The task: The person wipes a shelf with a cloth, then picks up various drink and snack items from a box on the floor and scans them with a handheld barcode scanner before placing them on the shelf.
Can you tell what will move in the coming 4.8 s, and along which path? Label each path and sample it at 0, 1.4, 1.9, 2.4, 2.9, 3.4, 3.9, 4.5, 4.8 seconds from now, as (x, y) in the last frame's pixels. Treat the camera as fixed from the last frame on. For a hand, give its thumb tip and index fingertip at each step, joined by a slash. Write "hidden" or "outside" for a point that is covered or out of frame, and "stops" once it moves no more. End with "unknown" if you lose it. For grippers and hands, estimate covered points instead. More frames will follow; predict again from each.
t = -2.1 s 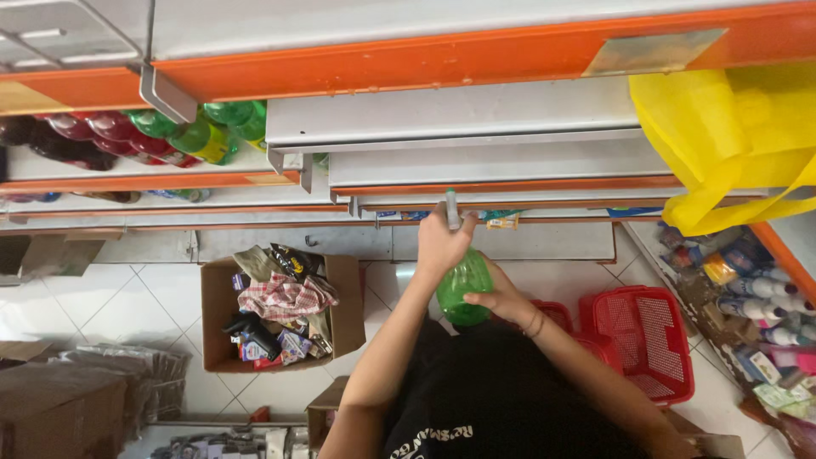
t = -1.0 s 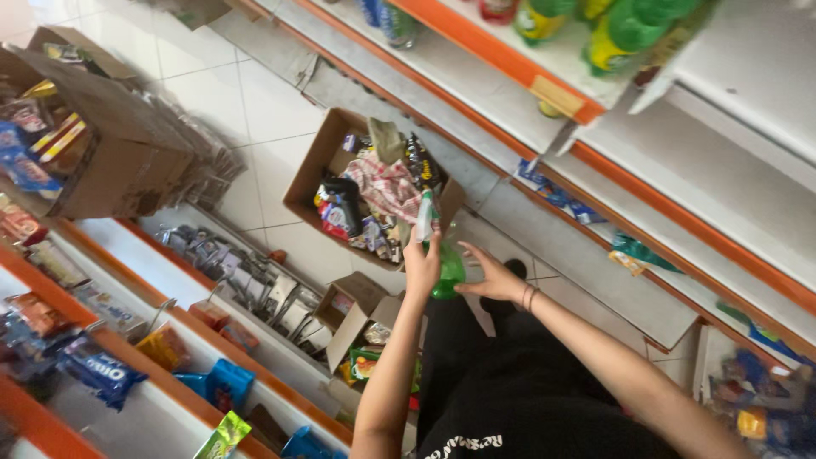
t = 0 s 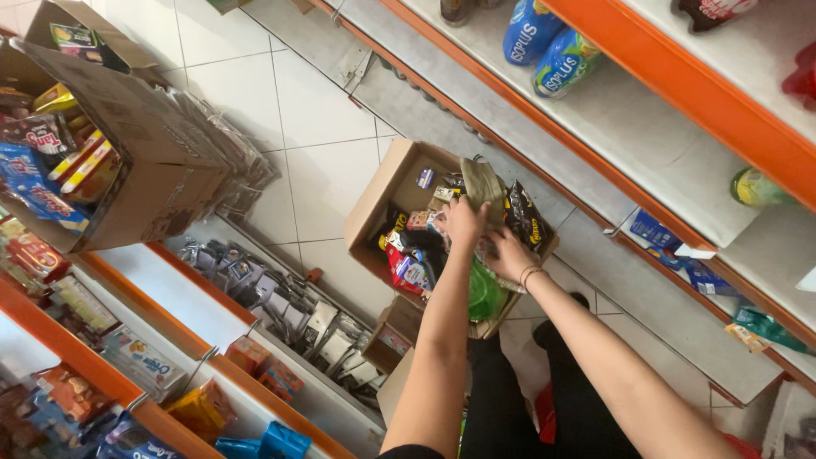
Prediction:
olive green cloth: (482, 186) (521, 259) (663, 375) outside outside outside outside hidden outside
left hand: (487, 205)/(465, 197) (529, 287)/(510, 290) (619, 355)/(636, 339) outside outside outside outside unknown
right hand: (483, 257)/(483, 231) (630, 259)/(544, 237) (708, 379)/(673, 339) outside unknown

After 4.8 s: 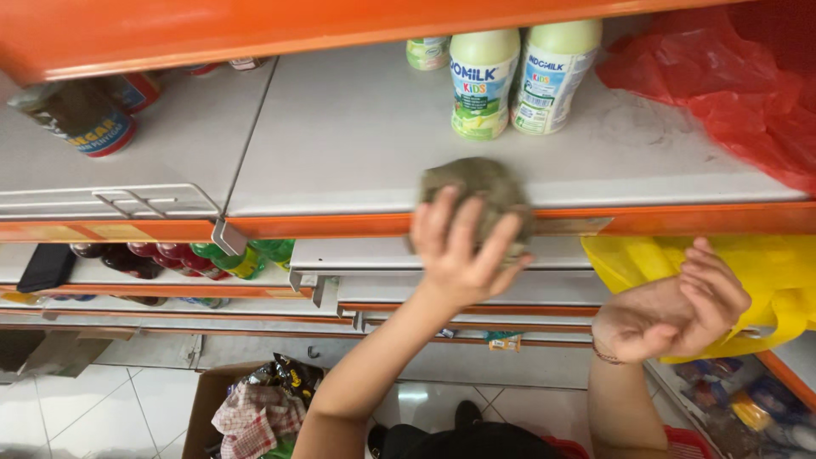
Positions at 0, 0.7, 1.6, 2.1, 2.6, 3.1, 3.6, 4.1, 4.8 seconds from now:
olive green cloth: (474, 204) (315, 214) (392, 223) (338, 262) (392, 287) (547, 288) (461, 282) (481, 284) (409, 273)
left hand: (526, 253)/(508, 212) (383, 225)/(386, 214) (434, 258)/(428, 226) (366, 307)/(339, 277) (435, 292)/(412, 259) (563, 304)/(587, 282) (480, 300)/(493, 280) (497, 299)/(505, 289) (415, 291)/(428, 273)
right hand: (670, 323)/(680, 275) (675, 334)/(693, 306) (520, 315)/(534, 290) (522, 335)/(536, 317) (514, 337)/(519, 326) (586, 328)/(600, 320) (579, 329)/(590, 321) (594, 338)/(604, 328) (539, 306)/(558, 271)

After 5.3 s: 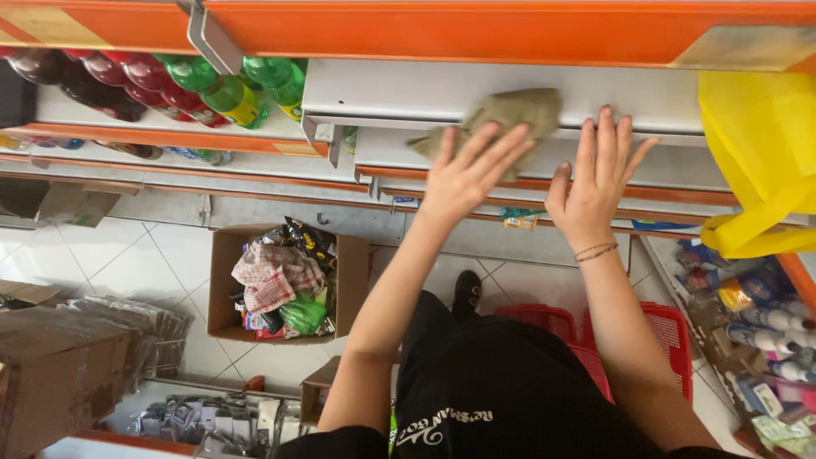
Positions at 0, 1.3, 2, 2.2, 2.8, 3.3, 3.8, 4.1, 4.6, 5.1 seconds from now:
olive green cloth: (504, 125) (414, 174) (416, 180) (410, 163) (459, 173) (348, 177) (320, 276) (319, 269) (314, 265) (301, 271)
red and white checkered cloth: (277, 274) (277, 274) (277, 274) (277, 274) (277, 274) (277, 274) (277, 274) (269, 266) (261, 276) (260, 278)
left hand: (497, 162)/(524, 134) (410, 197)/(430, 185) (406, 201)/(426, 187) (417, 193)/(427, 165) (471, 200)/(478, 169) (350, 218)/(334, 187) (251, 287)/(244, 277) (271, 284)/(267, 279) (233, 295)/(229, 287) (207, 305)/(195, 295)
right hand: (567, 171)/(587, 125) (536, 203)/(542, 169) (516, 193)/(518, 162) (503, 200)/(504, 167) (505, 200)/(509, 163) (433, 225)/(433, 189) (305, 278)/(306, 255) (298, 267)/(306, 242) (293, 263)/(297, 239) (258, 265)/(259, 266)

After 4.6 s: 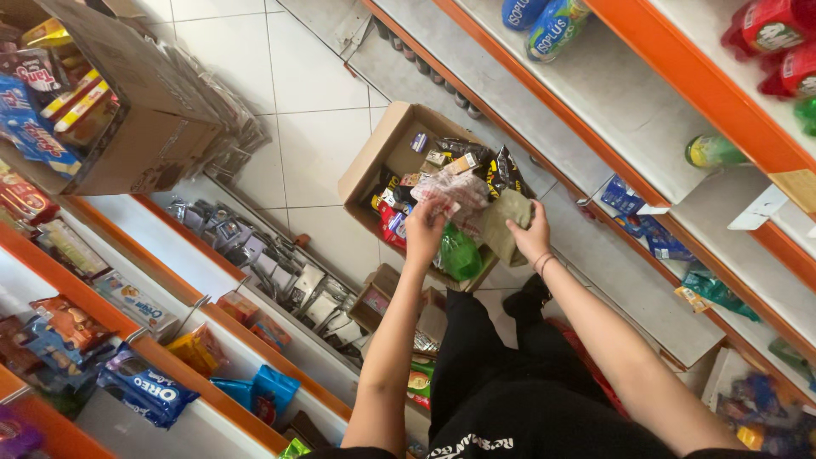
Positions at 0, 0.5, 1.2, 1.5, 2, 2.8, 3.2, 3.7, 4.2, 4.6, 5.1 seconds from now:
red and white checkered cloth: (451, 199) (469, 212) (487, 223) (546, 254) outside outside outside outside outside outside outside
left hand: (442, 216)/(444, 205) (488, 254)/(496, 240) (516, 255)/(498, 211) (603, 319)/(611, 257) outside outside outside unknown
right hand: (505, 218)/(526, 197) (482, 201)/(469, 195) (512, 249)/(514, 213) (609, 271)/(598, 236) outside outside outside outside outside outside outside

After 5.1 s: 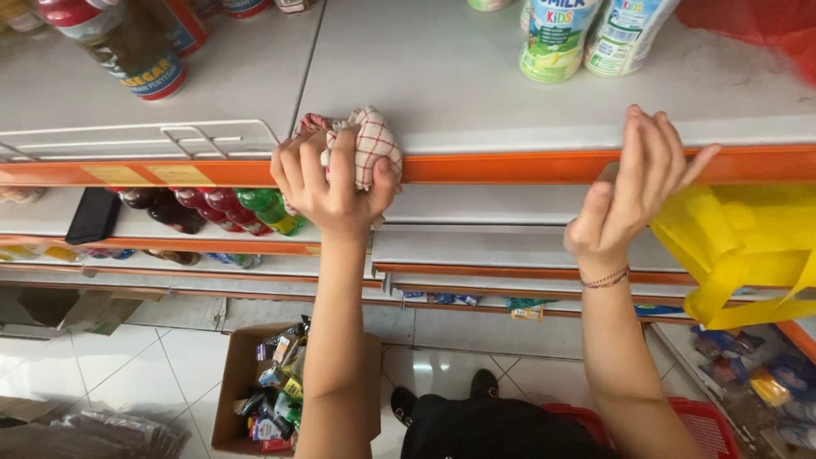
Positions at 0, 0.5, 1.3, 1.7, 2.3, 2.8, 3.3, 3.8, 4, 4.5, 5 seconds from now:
red and white checkered cloth: (351, 153) (562, 170) (438, 231) (598, 240) (417, 230) (448, 226) (503, 232) (513, 235) (610, 233) (530, 277) (441, 277)
left hand: (396, 152)/(366, 122) (589, 206)/(620, 191) (462, 251)/(442, 210) (614, 250)/(618, 209) (436, 242)/(430, 212) (460, 245)/(448, 214) (509, 247)/(528, 232) (543, 246)/(556, 236) (642, 263)/(660, 243) (557, 301)/(572, 279) (448, 277)/(459, 261)
right hand: (607, 187)/(629, 117) (654, 222)/(721, 173) (590, 260)/(603, 236) (607, 269)/(625, 245) (522, 252)/(527, 222) (517, 247)/(520, 223) (580, 260)/(573, 248) (626, 295)/(632, 283) (623, 293)/(637, 277) (572, 302)/(579, 282) (528, 289)/(535, 268)

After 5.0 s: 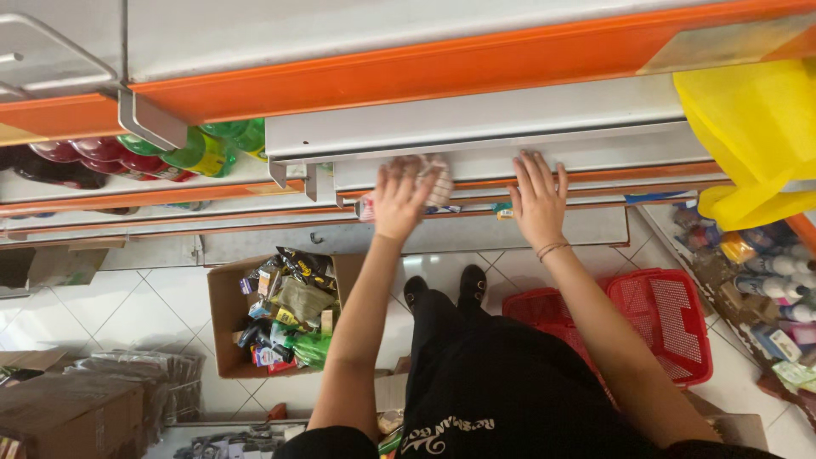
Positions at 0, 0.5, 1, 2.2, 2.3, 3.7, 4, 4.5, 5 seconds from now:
red and white checkered cloth: (413, 185) (506, 181) (383, 186) (335, 222) (338, 257) (235, 309) (235, 309) (235, 309) hidden
black handheld barcode scanner: (255, 333) (255, 333) (255, 333) (255, 333) (255, 333) (251, 315) (253, 314) (221, 312) (179, 331)
small yellow and white drink carton: (268, 282) (268, 282) (268, 282) (268, 282) (268, 282) (268, 282) (273, 269) (254, 282) (233, 320)
left hand: (421, 185)/(431, 164) (529, 185)/(531, 152) (395, 166)/(378, 141) (373, 230)/(367, 220) (361, 269)/(344, 252) (270, 308)/(257, 323) (269, 310)/(258, 326) (237, 310)/(239, 311) (209, 340)/(207, 334)
right hand: (510, 187)/(517, 162) (546, 186)/(551, 151) (536, 194)/(533, 167) (418, 236)/(408, 213) (387, 253)/(381, 216) (278, 283)/(262, 271) (271, 263)/(264, 258) (255, 296)/(251, 280) (221, 325)/(213, 295)

